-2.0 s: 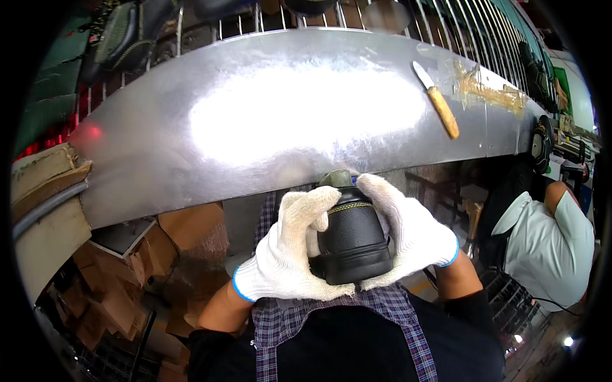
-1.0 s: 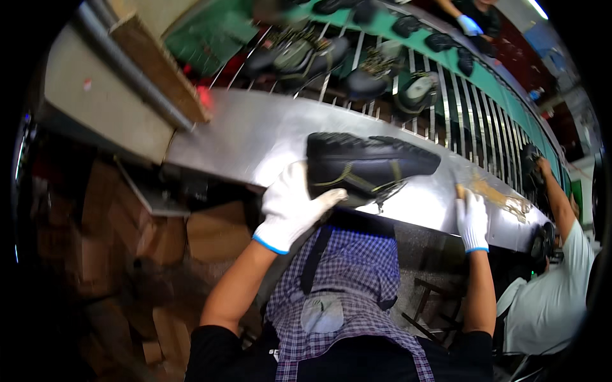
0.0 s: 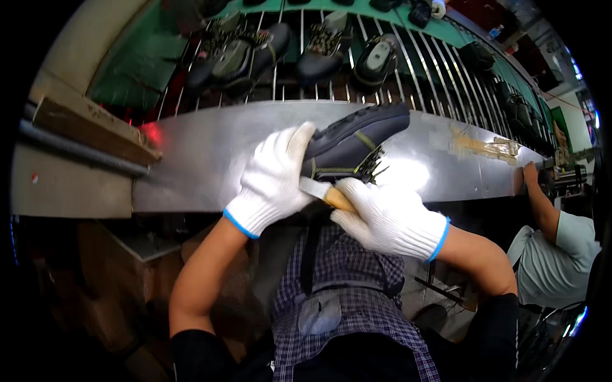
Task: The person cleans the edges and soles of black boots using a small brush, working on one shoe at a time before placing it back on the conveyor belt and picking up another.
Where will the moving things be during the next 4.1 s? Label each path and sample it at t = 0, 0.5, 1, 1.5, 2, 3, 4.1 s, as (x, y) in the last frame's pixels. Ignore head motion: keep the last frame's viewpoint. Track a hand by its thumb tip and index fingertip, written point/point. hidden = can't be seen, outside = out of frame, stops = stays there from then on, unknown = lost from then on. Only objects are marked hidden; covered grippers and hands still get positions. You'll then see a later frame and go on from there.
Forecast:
black boot with yellow stitching: (352, 148) (362, 148) (369, 140) (367, 142) (336, 155) (335, 155) (328, 155)
wooden-handled knife: (330, 195) (375, 151) (399, 153) (418, 148) (406, 142) (382, 157) (393, 151)
left hand: (324, 186)/(312, 129) (336, 186)/(334, 119) (343, 181)/(355, 139) (387, 139)/(385, 97) (288, 172)/(269, 124) (318, 137)/(328, 122) (357, 159)/(336, 121)
right hand: (342, 215)/(354, 195) (377, 160)/(385, 157) (399, 168)/(406, 154) (402, 161)/(414, 150) (391, 151)/(395, 142) (376, 171)/(389, 164) (388, 164)/(403, 160)

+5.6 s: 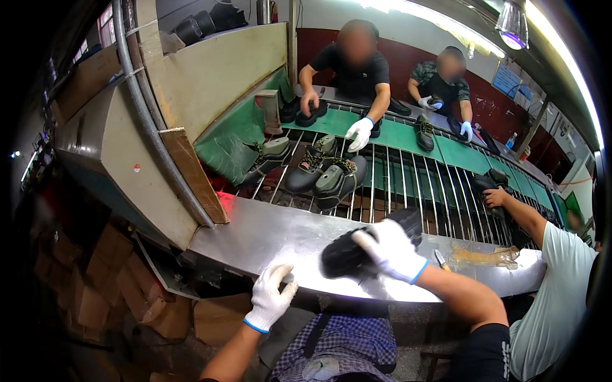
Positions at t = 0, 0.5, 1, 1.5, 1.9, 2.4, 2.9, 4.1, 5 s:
black boot with yellow stitching: (368, 246) (465, 192) stops
black rubber sole: hidden hidden hidden hidden hidden (323, 114) (323, 114) (327, 116) (348, 109)
black rubber sole: hidden hidden hidden hidden hidden (382, 124) (382, 124) (382, 124) (411, 155)
left hand: (295, 281)/(290, 268) (289, 251)/(285, 244) (279, 254)/(277, 246) (261, 364)/(258, 363) outside outside (266, 351)/(261, 350) (320, 133)/(313, 117) (330, 117)/(331, 121)
right hand: (369, 259)/(359, 234) (422, 224)/(423, 212) (358, 251)/(359, 246) (431, 344)/(426, 338) (414, 363)/(418, 361) (411, 368)/(413, 367) (399, 305)/(398, 297) (387, 151)/(388, 138) (431, 159)/(428, 163)

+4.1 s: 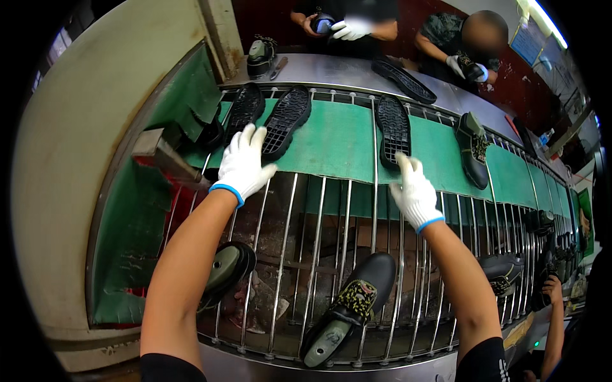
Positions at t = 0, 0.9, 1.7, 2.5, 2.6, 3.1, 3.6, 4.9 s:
black boot upper with yellow laces: (350, 308) (350, 308) (350, 308) (350, 308) (350, 308) (358, 306) (367, 317) (381, 314)
black rubber sole: (284, 122) (289, 242) outside outside stops
black rubber sole: (393, 132) (442, 288) outside outside outside outside outside outside
left hand: (273, 163)/(257, 130) (235, 290)/(248, 277) outside outside outside outside outside outside
right hand: (395, 185)/(398, 160) (476, 289)/(467, 291) unknown

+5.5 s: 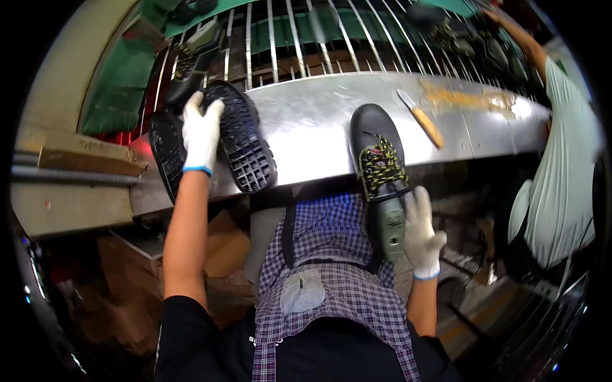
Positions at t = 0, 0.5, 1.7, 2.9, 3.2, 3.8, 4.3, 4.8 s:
black boot upper with yellow laces: (381, 172) (395, 203) (356, 223) (368, 212) (286, 246) (302, 251) (321, 237) (316, 238)
black rubber sole: (240, 136) (242, 140) (329, 182) (344, 171) (302, 171) (329, 188) (340, 188) (337, 189)
left hand: (217, 106)/(199, 98) (202, 79)/(220, 74) (349, 152)/(370, 151) (365, 161)/(365, 136) (341, 200)/(338, 125) (337, 201)/(328, 165) (342, 206)/(351, 164) (334, 234)/(332, 180)
right hand: (428, 227)/(414, 186) (390, 203)/(364, 206) (366, 221)/(353, 217) (380, 205)/(356, 203) (370, 223)/(362, 209) (369, 194)/(362, 147) (380, 189)/(368, 153) (384, 188)/(375, 152)

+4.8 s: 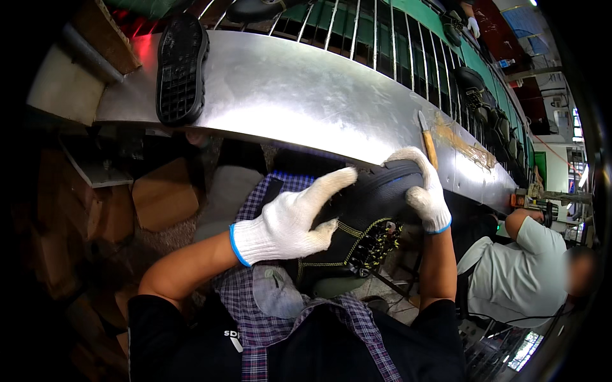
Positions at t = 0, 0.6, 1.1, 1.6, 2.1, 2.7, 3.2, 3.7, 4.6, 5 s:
black boot upper with yellow laces: (359, 234) (350, 242) (304, 208) (312, 209) (327, 221) (302, 215) (307, 216) (311, 224) (307, 227) (314, 218)
black rubber sole: (363, 183) (350, 165) (339, 150) (342, 156) (352, 156) (336, 154) (344, 178) (344, 194) (347, 189) (349, 187)
left hand: (326, 229)/(346, 171) (342, 179)/(341, 165) (325, 113)/(337, 104) (334, 107)/(336, 132) (336, 95)/(333, 123) (321, 112)/(328, 132) (332, 123)/(326, 133) (357, 160)/(347, 155) (352, 150)/(344, 151) (340, 129)/(337, 132)
right hand: (398, 198)/(390, 159) (371, 205)/(362, 165) (339, 175)/(330, 161) (347, 181)/(359, 157) (359, 182)/(371, 162) (350, 168)/(353, 152) (360, 176)/(361, 159) (339, 213)/(359, 173) (335, 232)/(346, 179) (322, 262)/(340, 211)

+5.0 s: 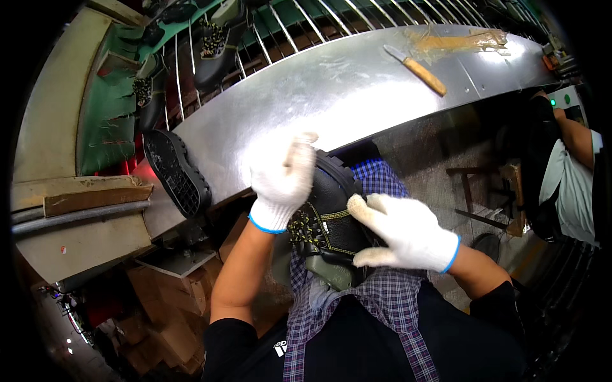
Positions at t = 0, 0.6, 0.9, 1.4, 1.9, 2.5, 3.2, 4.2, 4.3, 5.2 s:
black boot upper with yellow laces: (327, 224) (326, 228) (330, 238) (333, 216) (352, 217) (344, 195) (332, 180) (338, 176) (344, 179) (322, 87)
black rubber sole: (346, 177) (337, 174) (325, 164) (307, 142) (348, 162) (358, 228) (355, 238) (347, 208) (357, 209) (348, 38)
left hand: (299, 136)/(306, 135) (284, 132)/(287, 127) (293, 136)/(295, 127) (344, 199)/(299, 133) (250, 205)/(296, 185) (335, 149)/(348, 165) (361, 252)/(335, 218) (351, 231)/(313, 170) (348, 237)/(308, 161) (367, 147)/(304, 68)
right hand: (360, 256)/(354, 202) (315, 150)/(300, 134) (312, 199)/(305, 135) (344, 193)/(328, 132) (396, 270)/(448, 81) (369, 244)/(370, 182) (369, 244)/(362, 206) (358, 234)/(354, 157) (363, 236)/(360, 156) (379, 19)/(334, 22)

